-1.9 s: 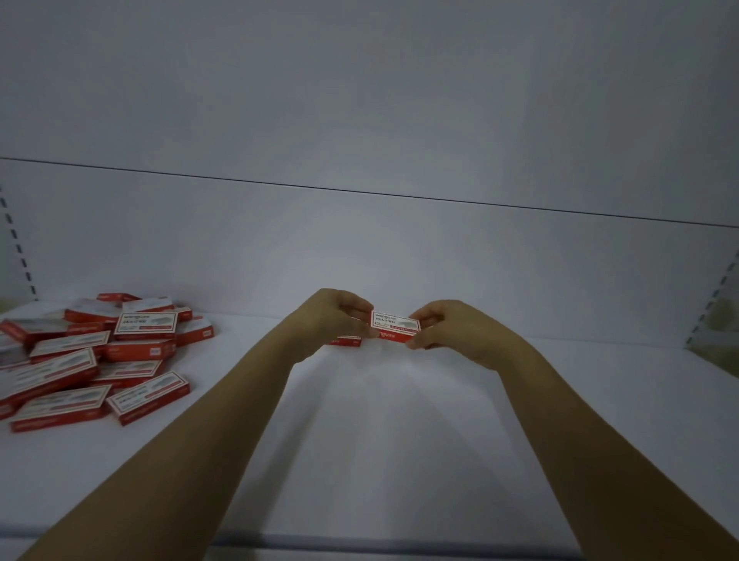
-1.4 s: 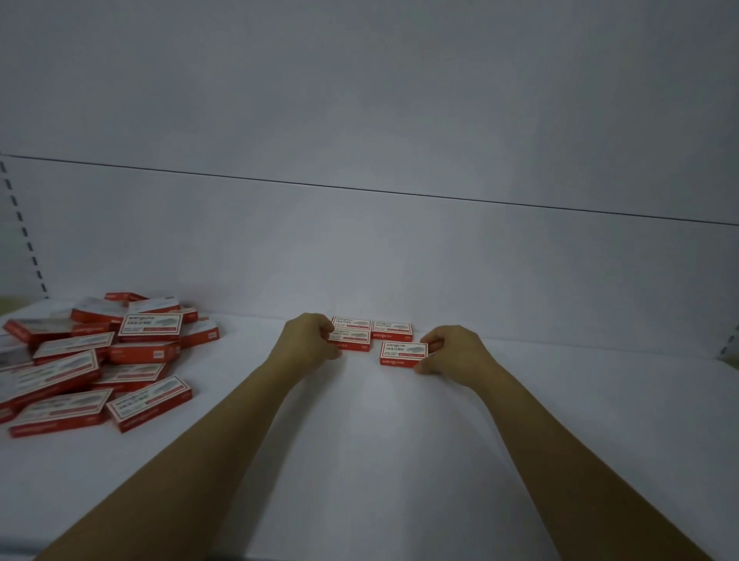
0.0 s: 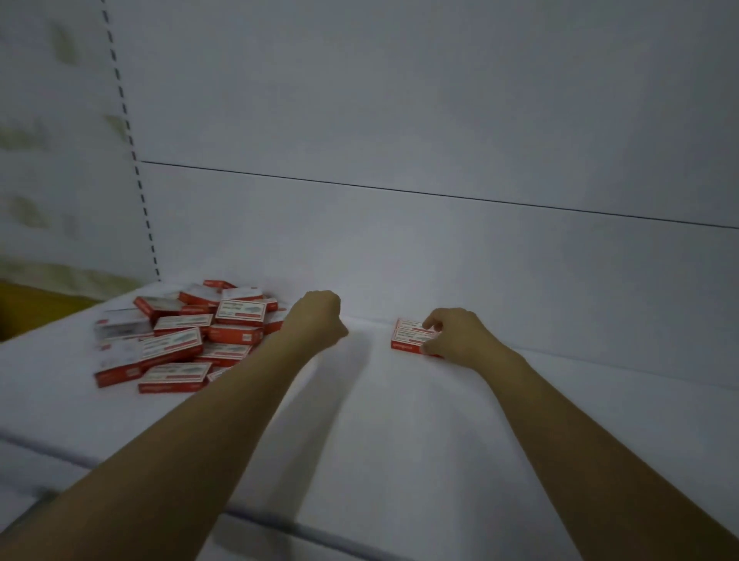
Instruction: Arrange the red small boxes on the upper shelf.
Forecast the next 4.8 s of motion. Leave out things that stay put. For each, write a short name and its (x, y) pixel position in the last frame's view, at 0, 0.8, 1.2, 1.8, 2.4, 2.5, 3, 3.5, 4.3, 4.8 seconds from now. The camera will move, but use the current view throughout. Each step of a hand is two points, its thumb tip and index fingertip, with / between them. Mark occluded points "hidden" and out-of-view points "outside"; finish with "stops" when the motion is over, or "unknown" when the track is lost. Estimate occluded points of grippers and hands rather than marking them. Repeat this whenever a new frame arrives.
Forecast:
small red staple box: (217, 375) (236, 379) (253, 377) (390, 342) (483, 346) (486, 347) (475, 326) (462, 332) (451, 320) (462, 319)
left hand: (342, 325)/(332, 313) (147, 352)/(143, 336) (160, 361)/(156, 345) (342, 350)/(338, 319) (458, 352)/(454, 328) (461, 353)/(457, 328) (456, 334)/(452, 312) (443, 308)/(445, 328) (448, 349)/(452, 324) (447, 338)/(446, 302)
right hand: (423, 347)/(423, 323) (248, 388)/(235, 358) (266, 387)/(262, 365) (395, 357)/(396, 329) (483, 359)/(487, 333) (488, 363)/(491, 334) (484, 331)/(488, 308) (472, 315)/(460, 334) (434, 336)/(443, 303) (475, 339)/(478, 312)

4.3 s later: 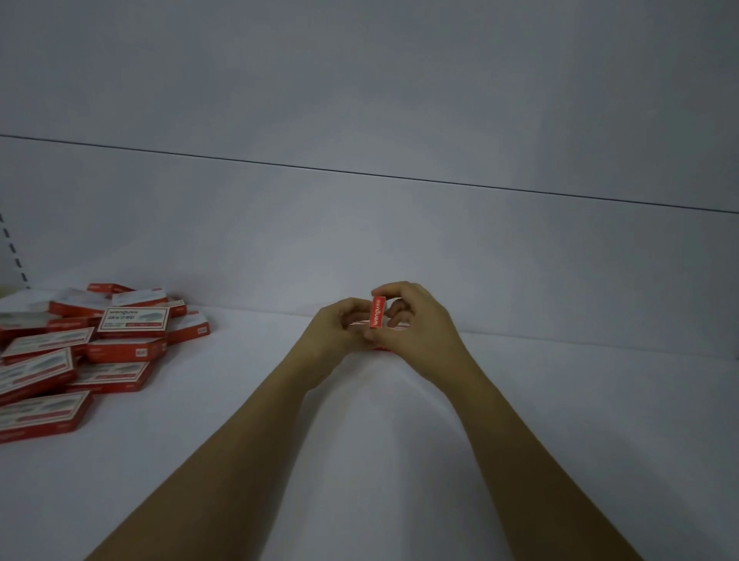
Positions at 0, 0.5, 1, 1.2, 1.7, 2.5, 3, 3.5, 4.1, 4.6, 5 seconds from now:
small red staple box: (379, 312) (392, 309) (392, 319) (381, 305) (358, 334) (344, 349) (347, 354) stops
small red staple box: (40, 416) (40, 416) (40, 416) (40, 416) (40, 416) (40, 416) (40, 416) (40, 416) (102, 401) (356, 332) (427, 321)
left hand: (381, 341)/(384, 314) (378, 330)/(375, 292) (384, 331)/(383, 296) (367, 315)/(360, 285) (341, 348)/(335, 303) (327, 356)/(325, 346) (280, 346)/(271, 336) outside outside (316, 348)/(315, 312) (405, 326)/(403, 300)
right hand: (364, 330)/(371, 293) (407, 329)/(409, 299) (402, 335)/(407, 307) (399, 317)/(405, 293) (379, 350)/(379, 315) (359, 359)/(360, 338) (323, 343)/(329, 315) (59, 405)/(78, 384) (96, 418)/(105, 392) (359, 343)/(360, 316) (432, 335)/(428, 304)

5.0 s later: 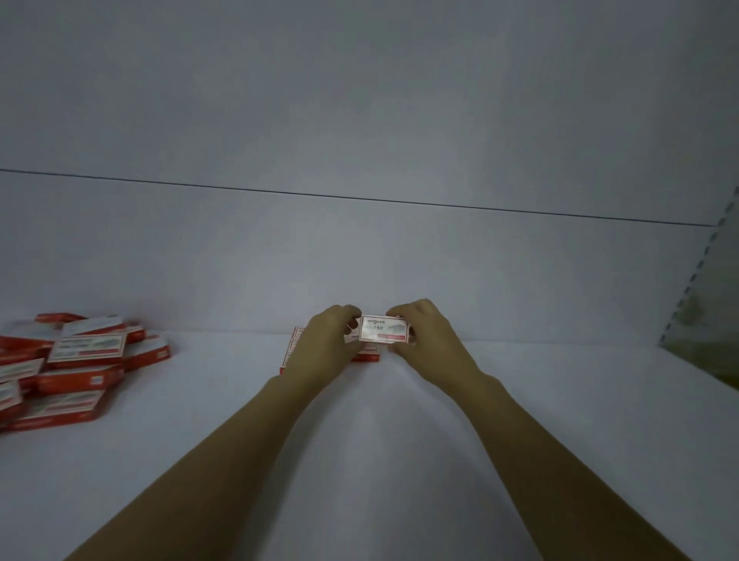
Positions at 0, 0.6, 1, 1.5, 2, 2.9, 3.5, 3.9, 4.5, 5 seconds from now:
small red staple box: (385, 330) (353, 317) (356, 322) (355, 314) (354, 310) (344, 322) (362, 313) (362, 317) (358, 300) (355, 322)
left hand: (364, 336)/(361, 311) (340, 320)/(335, 298) (342, 298)/(339, 323) (345, 319)/(340, 310) (341, 324)/(336, 292) (343, 343)/(345, 317) (352, 326)/(345, 291) (354, 328)/(347, 295) (338, 319)/(334, 285) (338, 335)/(335, 302)
right hand: (389, 342)/(385, 313) (363, 321)/(365, 305) (369, 301)/(359, 327) (363, 307)/(366, 295) (357, 326)/(364, 296) (330, 340)/(332, 302) (367, 332)/(375, 304) (366, 333)/(375, 307) (372, 311)/(377, 284) (364, 333)/(371, 304)

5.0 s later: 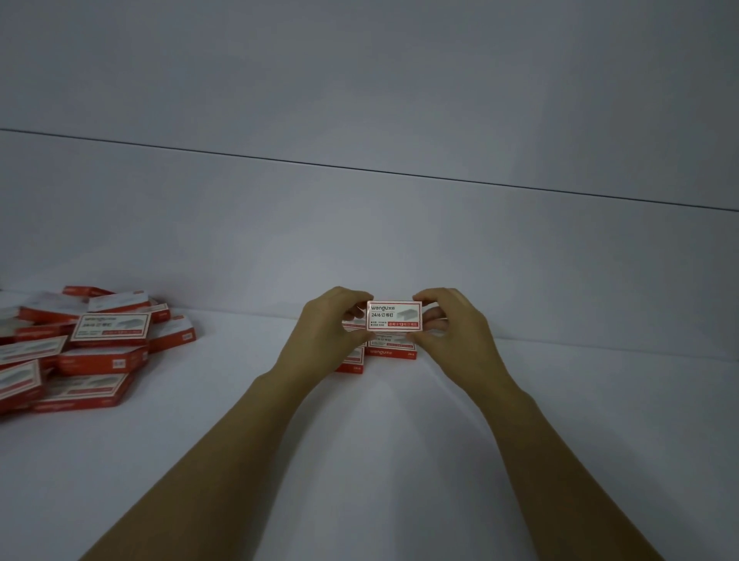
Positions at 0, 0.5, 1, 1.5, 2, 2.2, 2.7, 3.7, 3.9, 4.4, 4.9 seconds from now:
small red staple box: (394, 316) (394, 316) (391, 348) (390, 360) (390, 360) (391, 360) (398, 366) (398, 366) (398, 366) hidden hidden
small red staple box: (18, 383) (18, 383) (18, 383) (18, 383) (18, 383) (18, 383) (51, 370) (110, 347) (209, 326) (371, 330) (391, 325)
left hand: (375, 329)/(373, 292) (375, 328)/(373, 291) (365, 353)/(362, 306) (336, 368)/(324, 333) (339, 366)/(325, 337) (313, 367)/(299, 329) (59, 370)/(45, 346) outside (96, 354)/(96, 329) (342, 341)/(342, 320) (365, 336)/(369, 292)
right hand: (404, 329)/(413, 297) (403, 330)/(411, 297) (400, 373)/(406, 340) (400, 378)/(408, 347) (399, 374)/(400, 343) (397, 375)/(400, 340) (209, 367)/(216, 337) (61, 374)/(76, 327) (199, 341)/(195, 308) (381, 343)/(373, 316) (401, 339)/(403, 307)

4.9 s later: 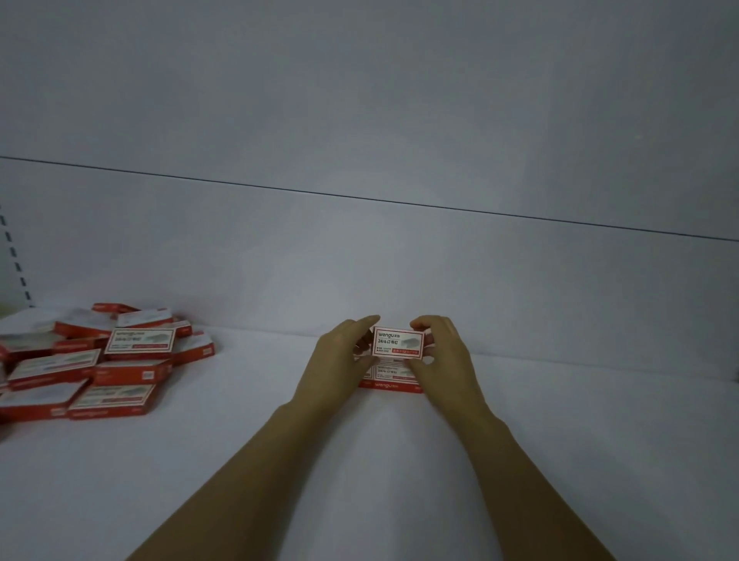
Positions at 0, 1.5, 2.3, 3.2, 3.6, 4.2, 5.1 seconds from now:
small red staple box: (397, 342) (391, 344) (397, 340) (394, 328) (393, 332) (389, 344) (382, 350)
left hand: (375, 352)/(378, 311) (374, 367)/(385, 348) (384, 353)/(382, 316) (370, 344)/(367, 320) (373, 349)/(369, 312) (367, 361)/(367, 326) (367, 361)/(363, 326)
right hand: (408, 355)/(410, 325) (397, 347)/(405, 316) (403, 357)/(408, 331) (407, 339)/(418, 317) (408, 344)/(413, 303) (398, 358)/(409, 329) (392, 360)/(407, 331)

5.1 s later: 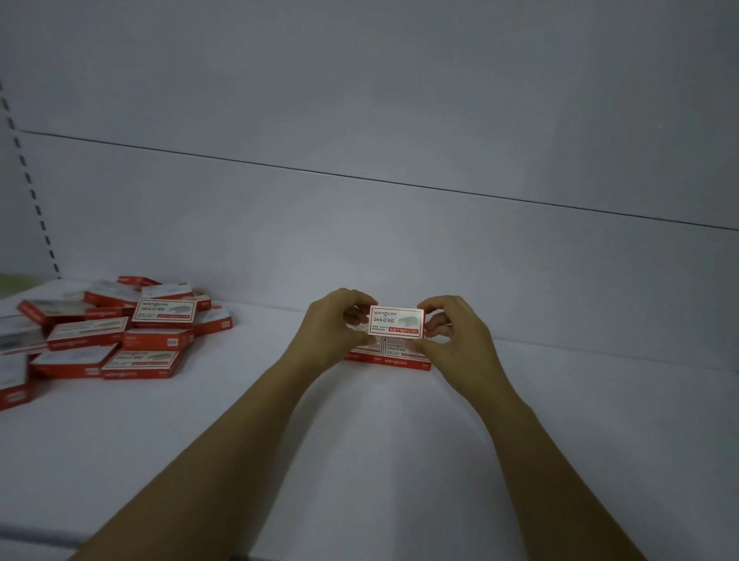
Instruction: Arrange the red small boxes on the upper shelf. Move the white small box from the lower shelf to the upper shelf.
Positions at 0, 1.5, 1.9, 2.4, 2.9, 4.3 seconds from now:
small red staple box: (395, 322) (325, 381) (325, 381) hidden hidden hidden
small white box: (17, 335) (17, 335) (17, 335) (17, 335) (3, 335) outside
left hand: (378, 337)/(375, 304) (282, 353)/(274, 338) (73, 363)/(77, 352) outside outside (444, 426)/(462, 395)
right hand: (402, 337)/(418, 309) (324, 355)/(335, 333) (158, 364)/(162, 348) (19, 344)/(9, 336) outside outside/(633, 538)

